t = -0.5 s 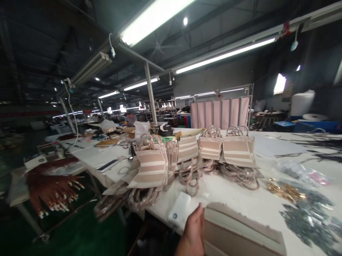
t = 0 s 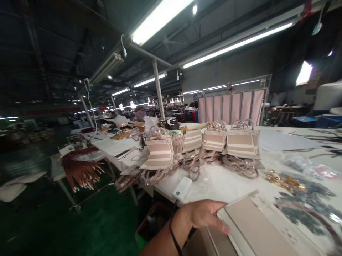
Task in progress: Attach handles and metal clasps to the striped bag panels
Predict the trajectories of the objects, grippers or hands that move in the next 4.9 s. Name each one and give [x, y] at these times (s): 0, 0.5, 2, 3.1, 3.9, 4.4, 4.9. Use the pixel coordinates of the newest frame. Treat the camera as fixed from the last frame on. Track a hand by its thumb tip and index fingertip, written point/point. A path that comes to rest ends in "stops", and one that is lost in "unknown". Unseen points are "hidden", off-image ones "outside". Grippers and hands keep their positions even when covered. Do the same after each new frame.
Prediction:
tan bag panel with handles and clasps: [256, 231] outside [250, 245] [259, 244] [245, 244] [234, 241] [239, 254]
left hand: [230, 236]/[239, 227] [269, 231]/[270, 255] [270, 232]/[272, 224] [271, 238]/[271, 222] [268, 238]/[268, 221] outside/[268, 232] [267, 246]/[266, 225]

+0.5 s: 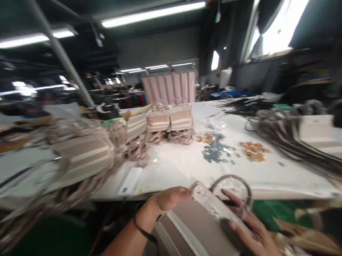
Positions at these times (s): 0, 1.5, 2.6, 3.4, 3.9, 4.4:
tan bag panel with handles and clasps: [198, 228] [190, 203] [195, 197] [187, 203] [181, 206] [184, 214]
left hand: [194, 192]/[197, 208] [201, 184]/[202, 178] [202, 188]/[201, 176] [200, 189]/[200, 177] [204, 202]/[200, 185] [200, 194]/[199, 181]
right hand: [235, 222]/[227, 208] [209, 183]/[205, 177] [207, 181]/[202, 173] [227, 159]/[224, 155] unknown

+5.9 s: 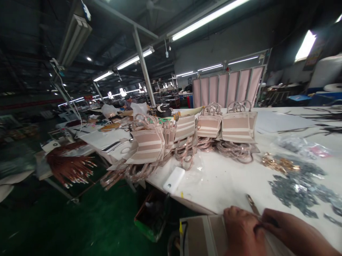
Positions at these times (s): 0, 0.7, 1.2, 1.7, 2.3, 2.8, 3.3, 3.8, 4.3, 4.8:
tan bag panel with handles and clasps: [224, 240] [232, 237] [239, 251] [243, 237] [236, 241] [235, 245] [233, 246] [235, 244] [240, 244] [242, 241]
flat metal hand tool: hidden hidden hidden hidden hidden hidden hidden [324, 229] [284, 203] [284, 201]
small silver backing plate: hidden hidden hidden hidden outside [285, 239] [285, 242] [284, 244] [283, 241] [284, 241]
left hand: [265, 237]/[266, 227] [261, 228]/[263, 227] [259, 222]/[266, 223] [261, 210]/[265, 213] [263, 213]/[266, 215] [264, 215]/[266, 216] [263, 214]/[265, 216] stops

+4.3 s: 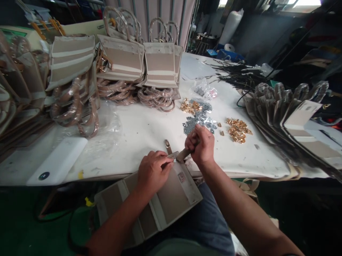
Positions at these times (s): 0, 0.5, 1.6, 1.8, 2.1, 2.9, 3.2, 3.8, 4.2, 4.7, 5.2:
tan bag panel with handles and clasps: [149, 203] [150, 200] hidden hidden [151, 213] [154, 208] [155, 206] [153, 208] [152, 208] [151, 200] [147, 199]
flat metal hand tool: [184, 153] [185, 151] [176, 151] [167, 158] [171, 157] [180, 155] [177, 161] [187, 147] [187, 148] [196, 172] [193, 170]
right hand: [197, 124]/[197, 138] [195, 123]/[197, 139] [156, 148]/[171, 162] [146, 161]/[167, 167] [171, 141]/[179, 159] [184, 136]/[188, 153] [180, 138]/[185, 152] [174, 143]/[181, 155] [175, 144]/[181, 155] [202, 144]/[205, 155] [208, 144]/[208, 154]

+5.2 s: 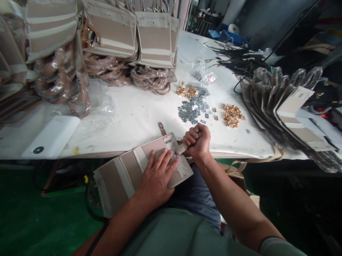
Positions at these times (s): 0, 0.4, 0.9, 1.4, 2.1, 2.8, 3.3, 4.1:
tan bag panel with handles and clasps: [140, 173] [138, 177] [137, 178] [138, 177] [141, 181] hidden hidden outside
flat metal hand tool: [183, 147] [176, 151] [169, 162] [181, 154] [210, 190] hidden hidden [248, 153]
left hand: [177, 185]/[178, 160] [173, 181]/[179, 160] [171, 181]/[179, 162] [172, 185]/[177, 162] [171, 183]/[179, 170] unknown
right hand: [198, 123]/[199, 133] [163, 146]/[173, 155] [154, 159]/[167, 167] [173, 146]/[181, 159] [216, 166]/[216, 179] unknown

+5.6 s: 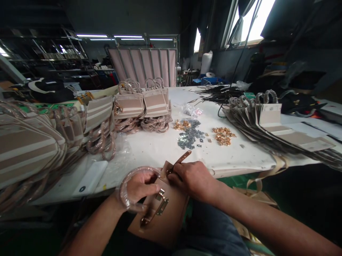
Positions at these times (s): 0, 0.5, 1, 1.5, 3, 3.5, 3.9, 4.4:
tan bag panel with handles and clasps: [162, 210] [161, 214] [163, 213] [160, 206] [170, 186] [171, 184] [171, 182] [174, 178]
left hand: [162, 188]/[170, 183] [160, 193]/[166, 190] [162, 192]/[166, 191] [161, 188]/[165, 186] [154, 167]/[145, 155] [143, 166]/[141, 156] [146, 166]/[144, 158] [158, 171]/[161, 163]
right hand: [171, 175]/[178, 176] [167, 184]/[175, 184] [171, 179]/[178, 186] [170, 177]/[178, 188] [189, 160]/[192, 177] [191, 157]/[192, 172] [191, 158]/[195, 165] [162, 175]/[168, 177]

